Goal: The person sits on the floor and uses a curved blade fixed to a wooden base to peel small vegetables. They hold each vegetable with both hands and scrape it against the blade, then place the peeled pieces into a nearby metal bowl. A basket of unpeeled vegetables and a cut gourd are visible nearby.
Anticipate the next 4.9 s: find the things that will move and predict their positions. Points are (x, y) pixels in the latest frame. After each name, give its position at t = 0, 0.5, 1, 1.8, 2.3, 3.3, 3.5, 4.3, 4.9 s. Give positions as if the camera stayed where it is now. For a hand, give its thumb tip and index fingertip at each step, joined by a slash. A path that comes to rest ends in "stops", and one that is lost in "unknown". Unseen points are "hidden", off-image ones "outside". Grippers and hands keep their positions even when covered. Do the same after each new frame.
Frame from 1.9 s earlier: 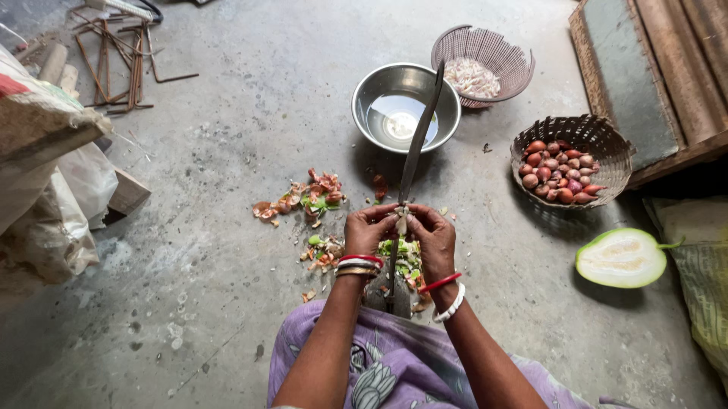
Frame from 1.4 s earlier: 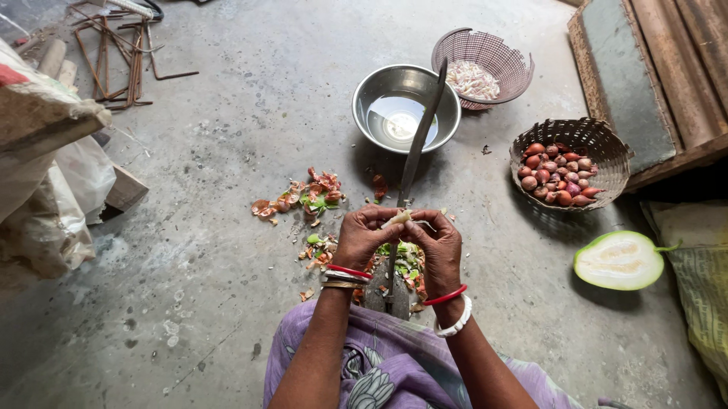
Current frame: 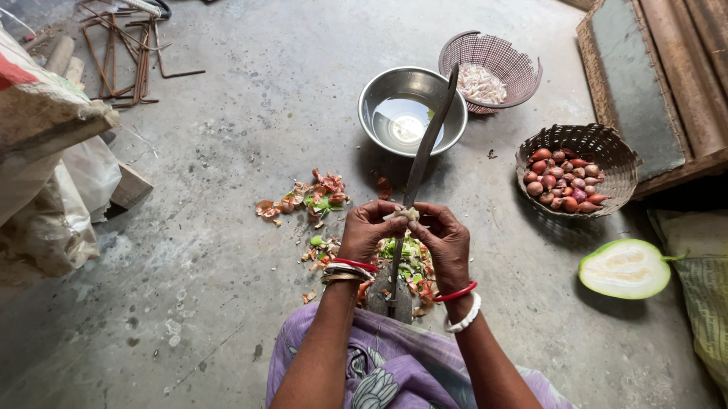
pale vegetable sliver: (404, 214) (407, 213) (408, 217) (408, 216) (414, 215) (416, 217) (414, 215) (415, 216) (440, 223)
left hand: (403, 218)/(403, 208) (407, 217)/(405, 205) (402, 221)/(398, 209) (400, 215)/(396, 206) (405, 221)/(403, 209) (405, 218)/(403, 208) (404, 216)/(402, 206) (405, 216)/(403, 208) (361, 228)/(355, 231)
right hand: (411, 226)/(417, 207) (411, 223)/(415, 209) (415, 225)/(415, 210) (405, 223)/(412, 211) (412, 224)/(415, 210) (412, 224)/(415, 211) (410, 222)/(414, 210) (409, 221)/(414, 210) (437, 223)/(433, 217)

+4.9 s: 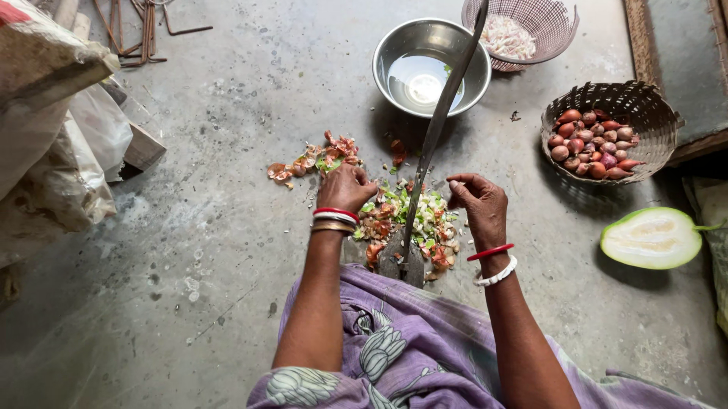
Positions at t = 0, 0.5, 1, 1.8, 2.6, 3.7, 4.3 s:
small green and brown vegetable scrap: hidden hidden hidden (355, 207) (419, 179) stops
left hand: (372, 187)/(366, 191) (323, 205)/(329, 200) (351, 226)/(356, 214) (358, 205)/(359, 200) (414, 182)/(416, 172) (412, 175)/(409, 170) (410, 175)/(408, 171)
right hand: (452, 184)/(448, 178) (448, 216)/(447, 201) (447, 222)/(445, 209) (448, 215)/(446, 200) (422, 198)/(429, 180) (411, 197)/(419, 182) (427, 194)/(433, 183)

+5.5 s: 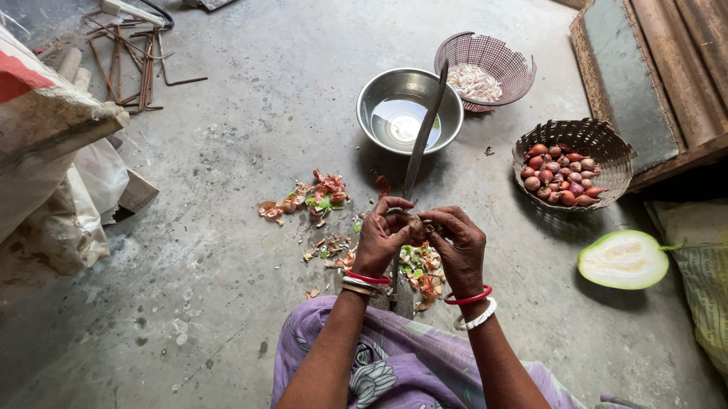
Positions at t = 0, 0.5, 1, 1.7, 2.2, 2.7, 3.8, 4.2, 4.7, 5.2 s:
small green and brown vegetable scrap: (421, 225) (413, 224) (414, 217) (418, 226) (414, 218) (411, 221) (412, 200) (410, 199) (403, 211) (406, 211)
left hand: (416, 225)/(410, 207) (409, 224)/(410, 215) (398, 216)/(399, 212) (417, 231)/(418, 217) (404, 221)/(406, 211) (405, 223)/(408, 213) (405, 205)/(406, 197) (406, 202)/(407, 195) (399, 210)/(401, 204) (404, 216)/(403, 207)
right hand: (421, 230)/(422, 216) (420, 228)/(418, 209) (437, 221)/(436, 215) (423, 228)/(428, 220) (426, 231)/(424, 213) (419, 228)/(420, 215) (418, 209)/(423, 191) (415, 205)/(417, 193) (418, 230)/(413, 217) (412, 215)/(411, 207)

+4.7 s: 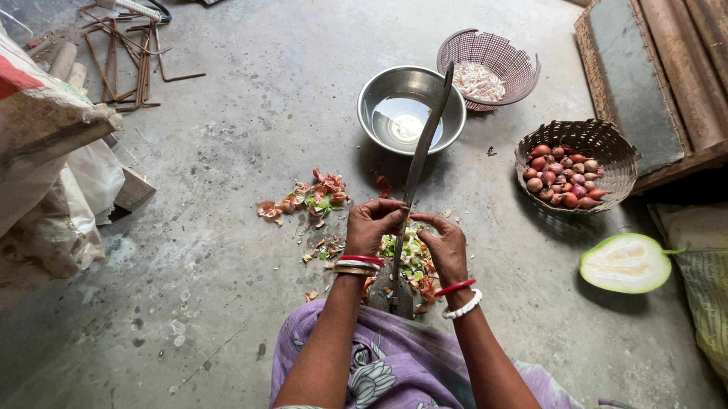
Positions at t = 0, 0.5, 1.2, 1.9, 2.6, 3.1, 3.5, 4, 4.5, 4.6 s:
small green and brown vegetable scrap: (405, 212) (409, 213) (412, 209) (404, 213) (414, 201) (407, 217) (414, 213) (411, 204) hidden hidden
left hand: (402, 211)/(403, 206) (407, 218)/(405, 209) (407, 212)/(408, 203) (399, 214)/(398, 208) (409, 203)/(408, 195) (403, 207)/(402, 203) (409, 217)/(409, 207) (406, 208)/(405, 200) (376, 228)/(385, 220) (383, 232)/(383, 230)
right hand: (420, 232)/(415, 219) (414, 217)/(413, 209) (418, 214)/(416, 207) (422, 234)/(419, 213) (417, 208)/(418, 196) (412, 219)/(412, 209) (417, 219)/(418, 207) (416, 210)/(417, 201) (426, 223)/(425, 226) (424, 234)/(427, 244)

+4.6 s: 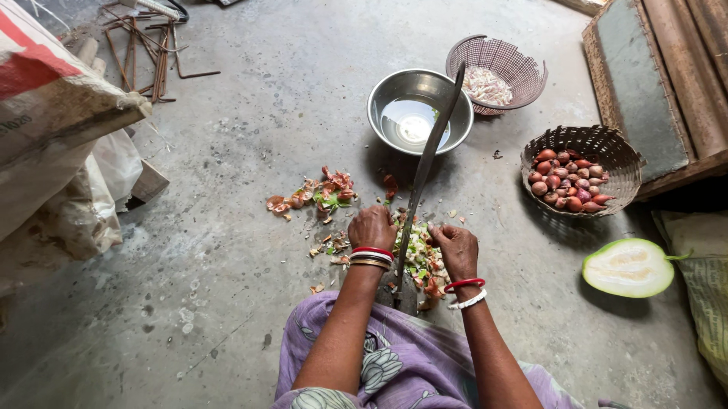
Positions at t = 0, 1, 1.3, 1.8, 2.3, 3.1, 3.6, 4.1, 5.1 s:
bunch of green peels and onion skins: (332, 198) (332, 198) (330, 195) (334, 200) (390, 215) (407, 235) (404, 234) (397, 236) (382, 230)
left hand: (389, 227)/(389, 225) (358, 265)/(349, 261) (364, 274)/(354, 270) (371, 276)/(352, 267) (360, 207)/(398, 208) (391, 212)/(410, 214) (395, 207)/(410, 213) (402, 214)/(403, 213) (374, 211)/(402, 204)
right hand: (429, 230)/(432, 240) (349, 230)/(344, 213) (333, 218)/(319, 192) (333, 200)/(333, 204) (393, 225)/(392, 202) (418, 234)/(422, 212) (410, 224)/(412, 215) (449, 220)/(446, 215) (396, 237)/(398, 224)

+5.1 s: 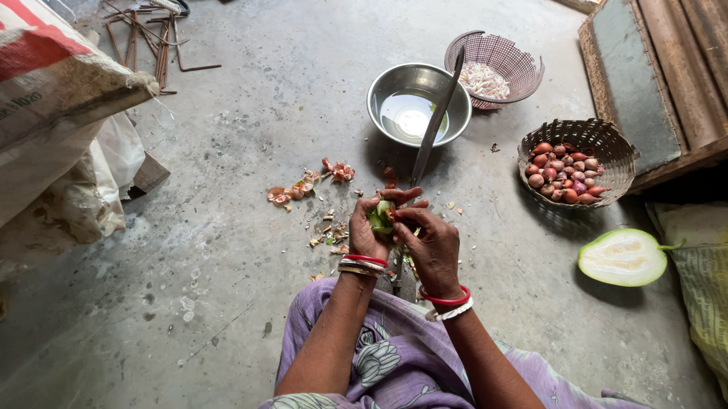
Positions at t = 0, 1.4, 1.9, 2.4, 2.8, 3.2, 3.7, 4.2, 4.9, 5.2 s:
bunch of green peels and onion skins: (381, 217) (389, 196) (387, 189) (384, 192) (385, 195) (385, 192) (386, 203) (375, 212) (386, 220) (385, 219)
small reddish onion piece: (392, 212) (421, 192) (421, 189) (420, 198) (422, 197) (418, 187) (413, 210) hidden hidden hidden
left hand: (373, 199)/(401, 193) (419, 198)/(417, 185) (417, 186)/(414, 180) (410, 190)/(409, 188) (415, 198)/(411, 194) (415, 190)/(413, 188) (404, 198)/(396, 207) (359, 182)/(383, 181) (367, 188)/(390, 187) (368, 188)/(388, 190)
right hand: (395, 225)/(397, 212) (430, 193)/(428, 185) (428, 188)/(427, 181) (424, 194)/(423, 192) (430, 197)/(425, 191) (423, 191)/(424, 185) (421, 207)/(416, 212) (408, 224)/(410, 212) (398, 219)/(399, 207) (395, 226)/(398, 207)

